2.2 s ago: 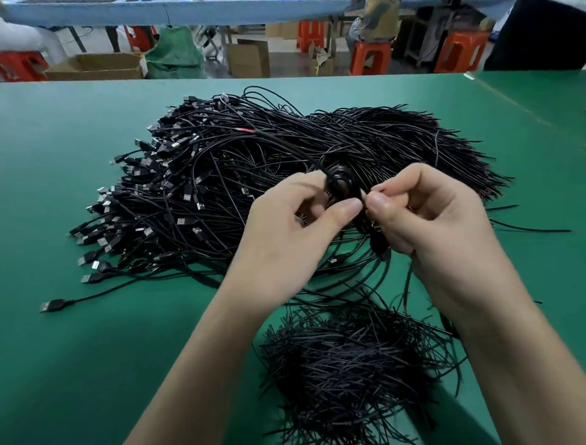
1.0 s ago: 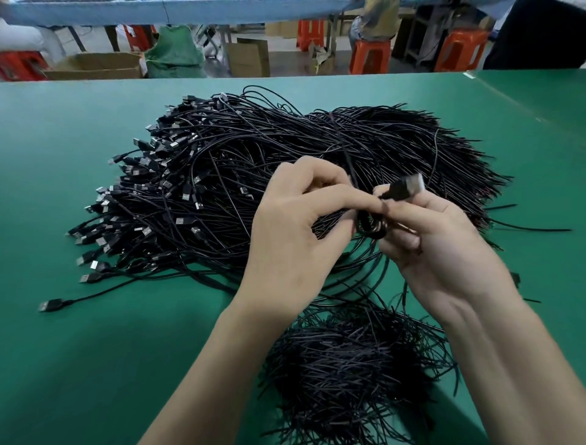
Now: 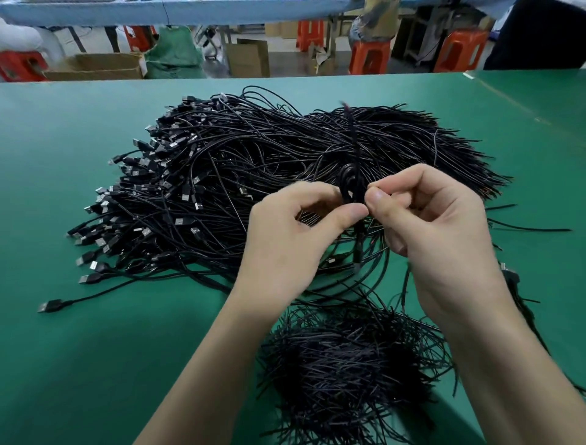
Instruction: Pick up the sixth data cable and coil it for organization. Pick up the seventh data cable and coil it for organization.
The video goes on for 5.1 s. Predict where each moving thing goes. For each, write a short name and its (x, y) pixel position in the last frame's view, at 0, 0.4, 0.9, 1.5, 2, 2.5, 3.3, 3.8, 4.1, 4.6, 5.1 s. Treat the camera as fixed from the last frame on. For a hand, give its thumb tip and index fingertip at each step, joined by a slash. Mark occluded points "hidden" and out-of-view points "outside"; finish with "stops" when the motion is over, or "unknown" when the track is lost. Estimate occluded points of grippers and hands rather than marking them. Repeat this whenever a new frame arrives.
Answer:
black USB data cable: (354, 197) (366, 204) (363, 202) (371, 208) (458, 287) (452, 304) hidden hidden hidden hidden hidden
black USB data cable: hidden hidden hidden hidden hidden (282, 222) (383, 250) (370, 216) (360, 226) (406, 229) (362, 220)
left hand: (359, 207)/(352, 213) (340, 188)/(365, 201) (350, 215)/(360, 201) (358, 223)/(360, 200) (258, 221)/(253, 222) (289, 224)/(286, 211) (390, 285)/(381, 288) (347, 217)/(365, 217) (334, 182)/(349, 189) (376, 225)/(361, 262) (334, 194)/(333, 209)
right hand: (365, 194)/(374, 194) (380, 198)/(381, 195) (365, 217)/(368, 215) (364, 200)/(351, 211) (447, 284)/(477, 294) (395, 251)/(418, 258) (368, 206)/(335, 236) (370, 208)/(403, 264) (367, 237)/(351, 287) (444, 143)/(387, 141) (368, 189)/(343, 245)

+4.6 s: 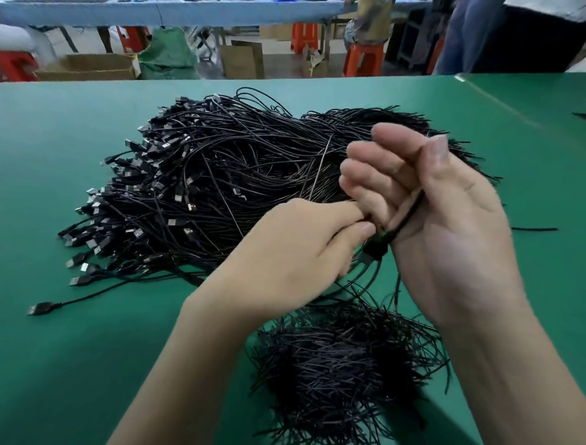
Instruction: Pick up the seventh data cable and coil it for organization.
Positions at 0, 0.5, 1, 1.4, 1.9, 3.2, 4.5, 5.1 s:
black USB data cable: (396, 228) (352, 219) (394, 220) (351, 246) (408, 189) (343, 262) (322, 236) (336, 199)
left hand: (366, 225)/(352, 261) (325, 194)/(324, 209) (355, 239)/(337, 268) (323, 189)/(327, 214) (360, 233)/(356, 257) (316, 222)/(327, 229) (303, 194)/(309, 193) (356, 185)/(326, 233)
right hand: (431, 144)/(375, 141) (358, 189)/(334, 245) (405, 162)/(366, 171) (342, 212)/(317, 269) (397, 170)/(370, 190) (315, 232)/(293, 266) (319, 219)/(298, 265) (336, 206)/(336, 224)

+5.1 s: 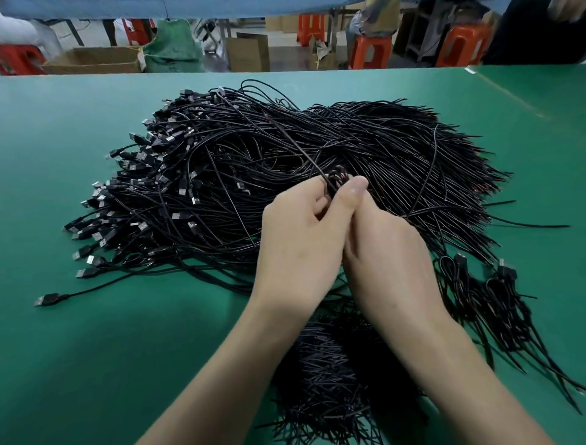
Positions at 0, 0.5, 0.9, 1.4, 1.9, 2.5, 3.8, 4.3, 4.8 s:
black USB data cable: (341, 193) (333, 190) (335, 192) (374, 184) (364, 185) (342, 188) (341, 204) (342, 198) (327, 204)
black twist tie: hidden hidden hidden hidden (370, 295) (326, 194) (349, 208) (350, 195) (331, 199)
left hand: (361, 179)/(331, 228) (335, 171)/(353, 174) (337, 171)/(354, 174) (364, 281)/(375, 281) (361, 285)/(372, 287) (310, 196)/(321, 203) (342, 199)/(352, 191) (336, 192)/(357, 195) (329, 197)/(345, 211)
right hand: (341, 200)/(340, 218) (330, 204)/(324, 229) (326, 204)/(324, 218) (374, 185)/(373, 226) (363, 192)/(368, 232) (341, 197)/(345, 238) (343, 209)/(348, 247) (339, 201)/(333, 235) (339, 199)/(337, 189)

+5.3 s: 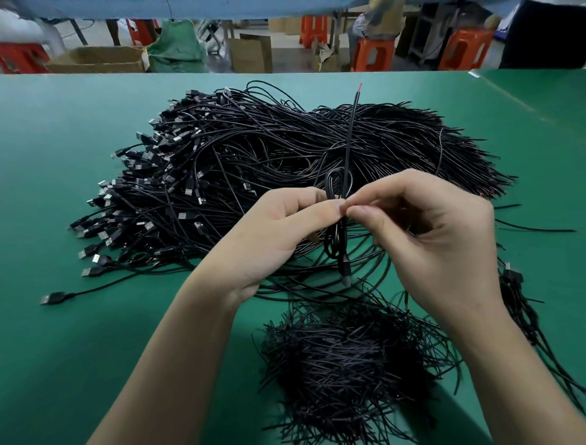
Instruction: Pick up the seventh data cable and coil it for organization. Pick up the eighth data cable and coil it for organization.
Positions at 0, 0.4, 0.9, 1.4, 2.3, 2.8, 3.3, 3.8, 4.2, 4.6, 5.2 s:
black USB data cable: (338, 213) (355, 190) (353, 202) (361, 219) (368, 217) (360, 205) (374, 225) (397, 215) (468, 285) (461, 289) hidden
black USB data cable: hidden hidden hidden hidden hidden hidden hidden hidden (247, 192) (245, 189) (355, 219)
black twist tie: (343, 207) (365, 198) (361, 204) (369, 208) (373, 213) (366, 211) hidden hidden hidden hidden hidden
left hand: (337, 202)/(344, 215) (350, 201)/(361, 191) (359, 211)/(336, 163) (337, 218)/(362, 199) (351, 221)/(368, 204) (362, 220)/(348, 183) (351, 218)/(379, 203) (368, 239)/(377, 214) (247, 204)/(238, 189) (247, 184)/(230, 167) (377, 263)/(362, 252)
right hand: (350, 206)/(349, 204) (376, 191)/(376, 194) (369, 195)/(370, 199) (371, 200)/(371, 200) (379, 210)/(375, 206) (374, 205)/(370, 205) (377, 216)/(362, 207) (388, 216)/(394, 227) (462, 276)/(479, 283) (431, 292)/(462, 275) (339, 173)/(316, 197)

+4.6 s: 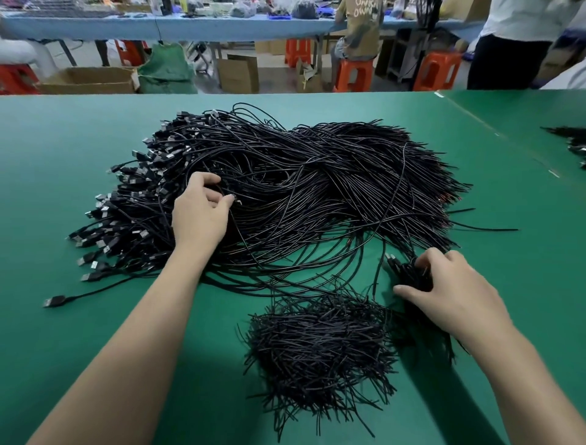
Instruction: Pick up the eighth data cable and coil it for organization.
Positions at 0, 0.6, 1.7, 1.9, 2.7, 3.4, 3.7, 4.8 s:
black USB data cable: (417, 280) hidden hidden hidden hidden hidden hidden (393, 248)
black USB data cable: (231, 199) (322, 222) (326, 218) (319, 228) (366, 196) (327, 212) (337, 184) (326, 194)
left hand: (232, 195)/(217, 180) (340, 257)/(328, 249) (317, 216)/(323, 194) (279, 199)/(291, 157) (325, 214)/(333, 206) (304, 200)/(327, 205) (318, 215)/(307, 238) (314, 220)/(298, 238)
right hand: (392, 284)/(418, 268) (307, 184)/(290, 204) (313, 177)/(291, 205) (297, 194)/(288, 221) (388, 136)/(351, 131) (336, 153)/(318, 175) (329, 166)/(313, 185) (316, 181)/(307, 199)

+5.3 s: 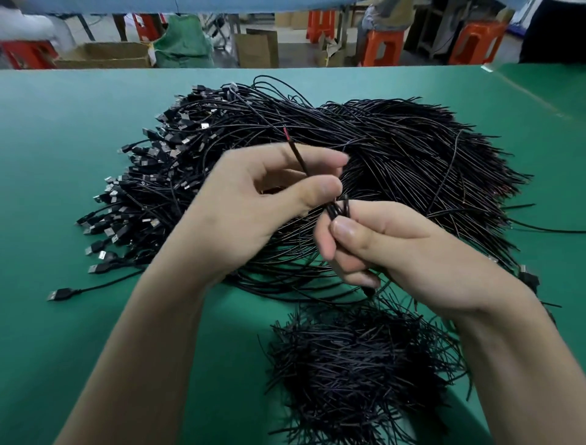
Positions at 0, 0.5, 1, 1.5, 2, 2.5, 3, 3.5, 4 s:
black USB data cable: (343, 225) (342, 228) (340, 211) (330, 206) (343, 186) (331, 178) (366, 171) stops
black twist tie: hidden hidden hidden hidden hidden hidden hidden (368, 333) (352, 279)
left hand: (333, 189)/(339, 172) (334, 188)/(328, 201) (329, 171)/(337, 175) (315, 161)/(320, 162) (358, 171)/(350, 193) (332, 167)/(343, 163) (346, 244)/(355, 239) (373, 332)/(361, 330) (331, 265)/(335, 270)
right hand: (332, 220)/(326, 257) (336, 204)/(320, 232) (341, 187)/(329, 199) (317, 198)/(303, 235) (341, 188)/(337, 191) (330, 188)/(327, 212) (367, 174)/(368, 209) (368, 177)/(371, 213) (370, 175)/(372, 212)

